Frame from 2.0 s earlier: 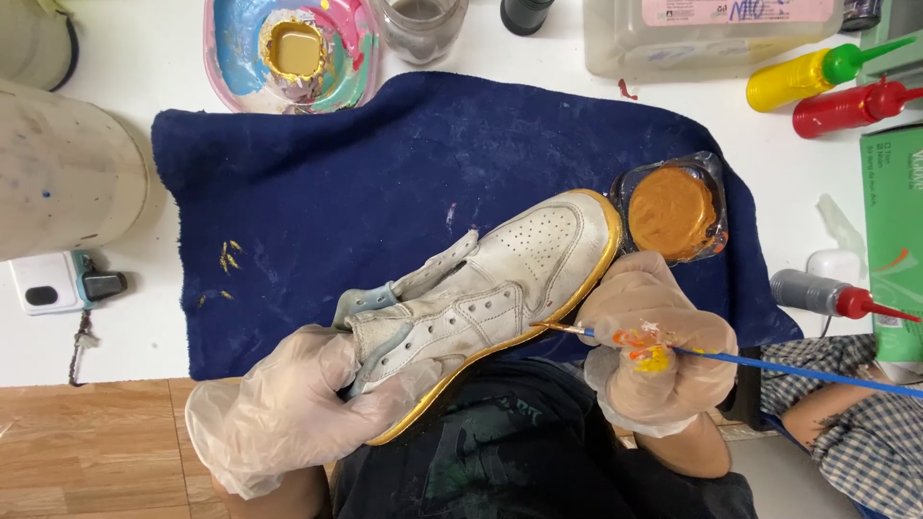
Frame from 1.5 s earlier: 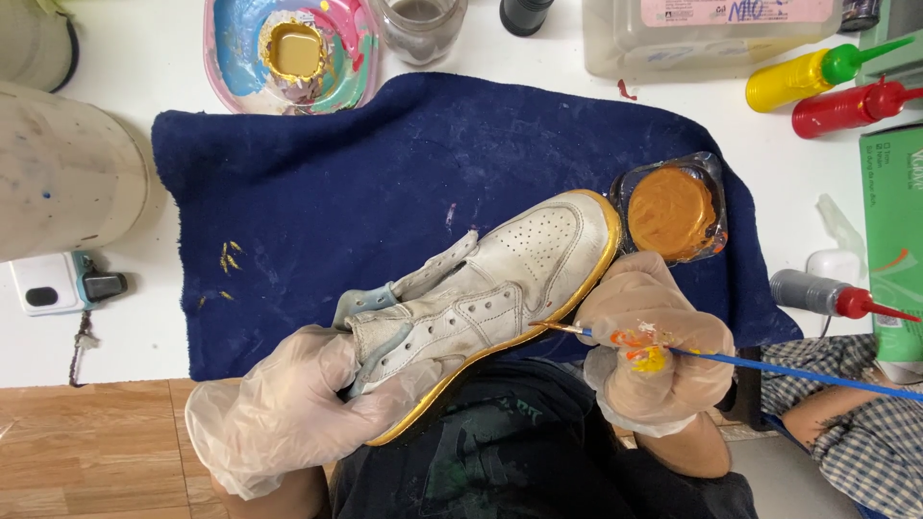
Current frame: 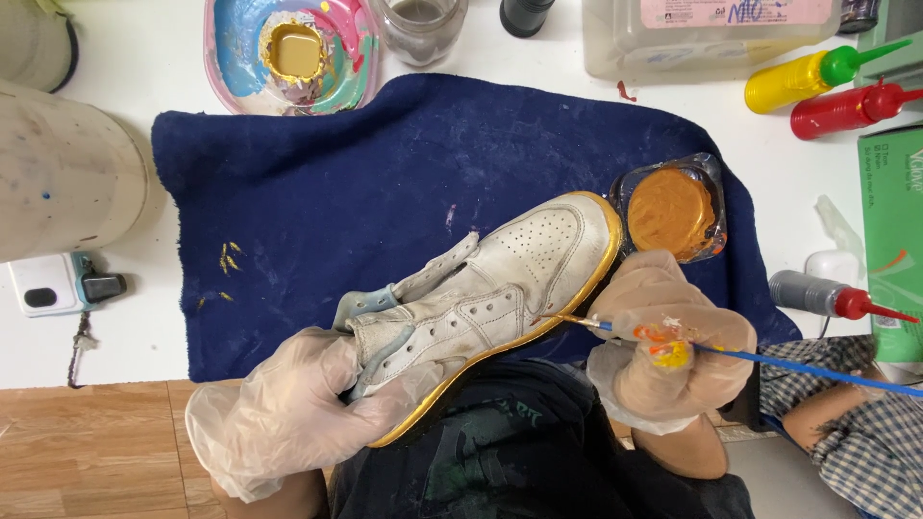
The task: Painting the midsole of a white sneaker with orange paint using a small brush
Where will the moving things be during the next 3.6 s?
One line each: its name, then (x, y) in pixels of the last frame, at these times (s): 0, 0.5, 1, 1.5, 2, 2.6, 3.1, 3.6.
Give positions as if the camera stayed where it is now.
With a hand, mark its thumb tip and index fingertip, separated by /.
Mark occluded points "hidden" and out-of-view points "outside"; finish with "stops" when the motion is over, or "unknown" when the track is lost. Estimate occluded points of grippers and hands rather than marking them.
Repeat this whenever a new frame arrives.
small blue paintbrush: (738, 355) (737, 357) (736, 348) (735, 356) (752, 352) (750, 343) (755, 331) (767, 333)
left hand: (409, 384)/(386, 355) (405, 383)/(396, 343) (405, 385)/(377, 351) (402, 390)/(391, 337) (410, 388)/(398, 338) (411, 388)/(393, 338) (406, 390)/(398, 328) (411, 388)/(400, 328)
right hand: (659, 350)/(649, 322) (659, 354)/(649, 327) (658, 343)/(657, 313) (663, 342)/(651, 322) (680, 348)/(675, 318) (679, 324)/(676, 302) (683, 311)/(686, 296) (709, 313)/(711, 297)

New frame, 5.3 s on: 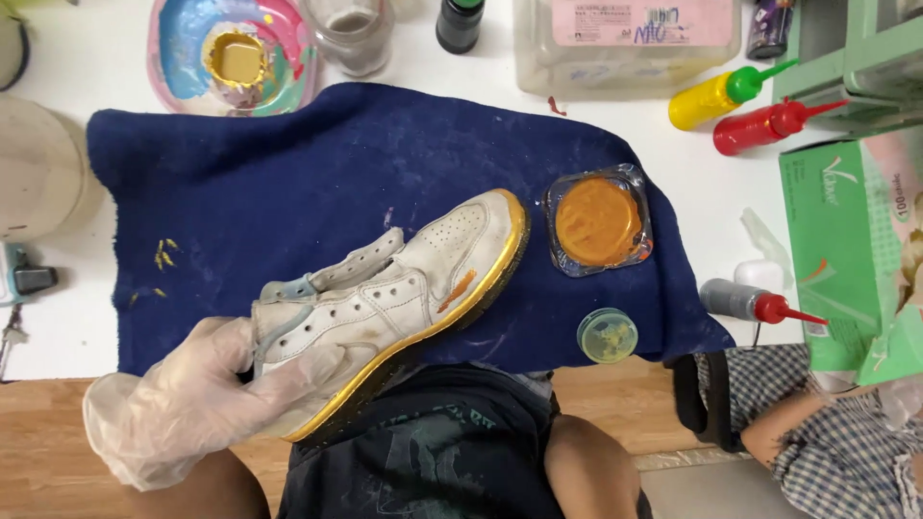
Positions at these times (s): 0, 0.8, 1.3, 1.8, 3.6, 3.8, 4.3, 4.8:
white sneaker with yellow sole: (378, 310) (364, 298) (367, 280) (316, 263) (330, 259) stops
small blue paintbrush: hidden hidden hidden (867, 376) (706, 287) (674, 282) (690, 292) (721, 318)
left hand: (331, 356)/(345, 338) (321, 363)/(332, 313) (300, 359)/(327, 314) (338, 328)/(330, 276) (333, 409)/(299, 361) (357, 366)/(301, 380) (353, 366)/(305, 355) (362, 353)/(308, 362)

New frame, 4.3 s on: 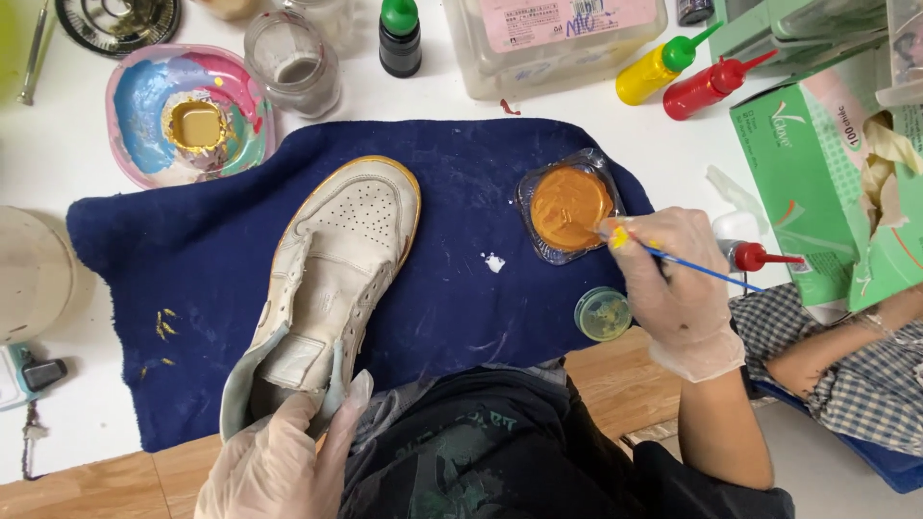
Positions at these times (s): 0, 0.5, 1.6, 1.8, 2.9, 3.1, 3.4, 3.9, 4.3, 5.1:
white sneaker with yellow sole: (326, 298) (324, 298) (369, 360) (379, 355) (371, 355) stops
small blue paintbrush: (666, 257) (701, 275) (532, 337) (538, 347) (544, 374) (539, 376) (519, 385) (528, 393) (524, 397) (523, 399)
left hand: (367, 393)/(319, 392) (373, 378)/(323, 399) (332, 417)/(325, 373) (347, 422)/(333, 370) (355, 430)/(328, 360) (351, 429)/(321, 362) stops
right hand: (620, 236)/(624, 236) (646, 245)/(638, 240) (479, 346)/(484, 332) (478, 358)/(486, 336) (505, 373)/(506, 353) (508, 374)/(497, 356) (483, 384)/(485, 369) (476, 383)/(489, 390) (477, 390)/(484, 386) (476, 394)/(488, 389)

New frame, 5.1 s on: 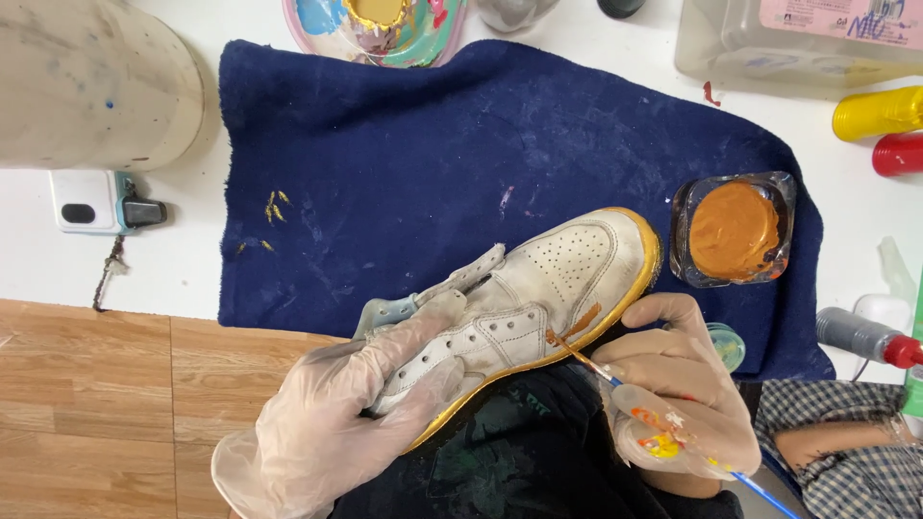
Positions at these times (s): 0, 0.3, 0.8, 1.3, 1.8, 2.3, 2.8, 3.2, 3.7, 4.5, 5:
small blue paintbrush: (681, 435) (682, 435) (668, 438) (670, 436) (663, 438) (660, 436) (678, 437) (671, 437) (685, 439) (711, 433) (695, 432)
right hand: (626, 409)/(627, 405) (623, 409)/(620, 403) (600, 407)/(608, 403) (613, 412)/(612, 402) (606, 418)/(602, 399) (604, 412)/(605, 404) (612, 416)/(613, 402) (611, 417)/(606, 399) (612, 419)/(612, 400) (614, 390)/(632, 390) (615, 395)/(634, 396)

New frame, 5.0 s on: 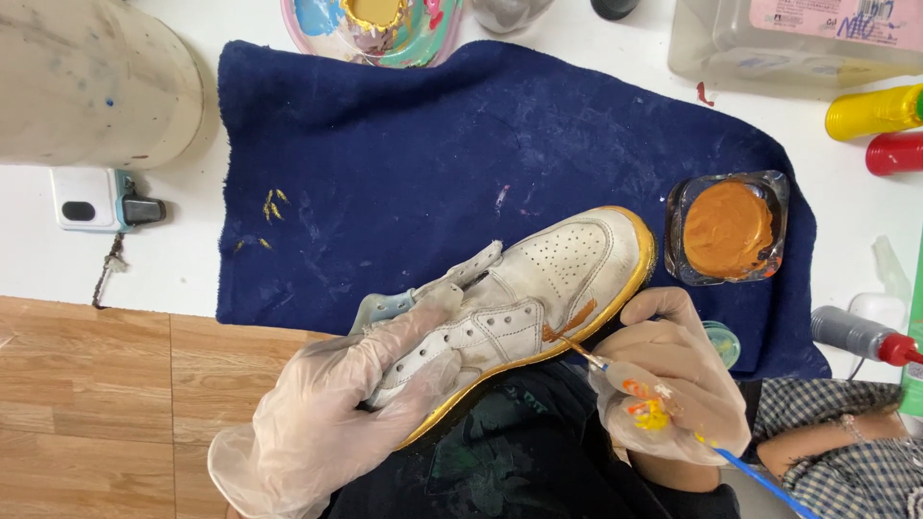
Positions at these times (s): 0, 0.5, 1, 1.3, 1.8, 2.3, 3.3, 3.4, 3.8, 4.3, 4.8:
small blue paintbrush: (689, 427) (693, 433) (690, 434) (690, 433) (896, 372) (830, 296) (727, 433) (726, 434) (708, 436) (712, 435) (705, 436)
left hand: (445, 377)/(442, 298) (443, 374)/(441, 296) (443, 376)/(440, 295) (443, 376)/(440, 299) (440, 376)/(443, 300) (424, 371)/(423, 301) (450, 375)/(446, 298) stops
right hand: (610, 390)/(630, 392) (611, 386)/(628, 394) (613, 400)/(624, 398) (620, 399)/(628, 396) (875, 369)/(865, 373) (754, 241)/(758, 258) (750, 406)/(647, 402) (742, 404)/(638, 409) (635, 409)/(610, 390) (724, 389)/(651, 380) (689, 411)/(628, 399)

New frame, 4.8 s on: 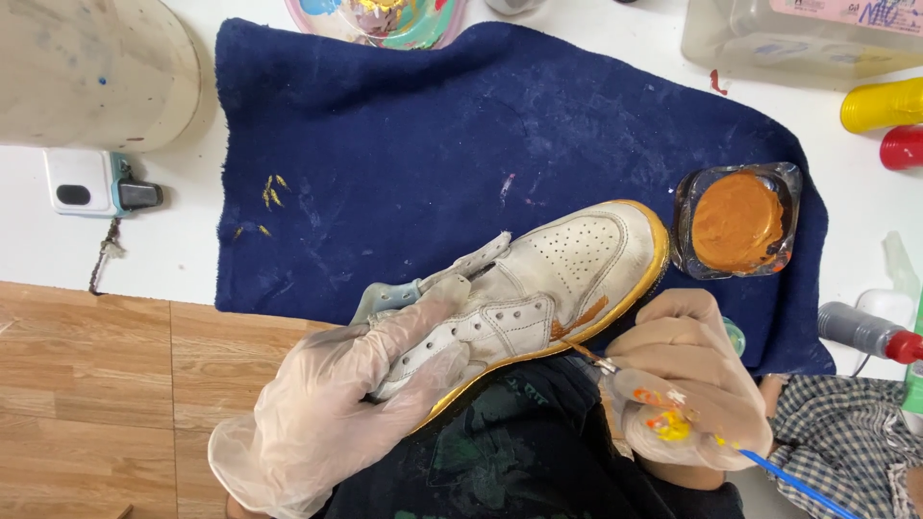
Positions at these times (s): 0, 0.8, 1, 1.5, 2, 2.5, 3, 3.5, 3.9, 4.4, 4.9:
small blue paintbrush: (712, 432) (688, 431) (689, 431) (686, 433) (688, 431) (665, 436) (672, 433) (683, 433) (679, 435) (702, 439) (685, 437)
right hand: (697, 407)/(633, 394) (614, 398)/(619, 388) (616, 403)/(623, 390) (713, 403)/(656, 379) (604, 403)/(630, 395) (607, 401)/(621, 401) (612, 392)/(627, 402) (602, 388)/(629, 400) (599, 391)/(621, 396) (769, 401)/(710, 352) (622, 413)/(633, 401)

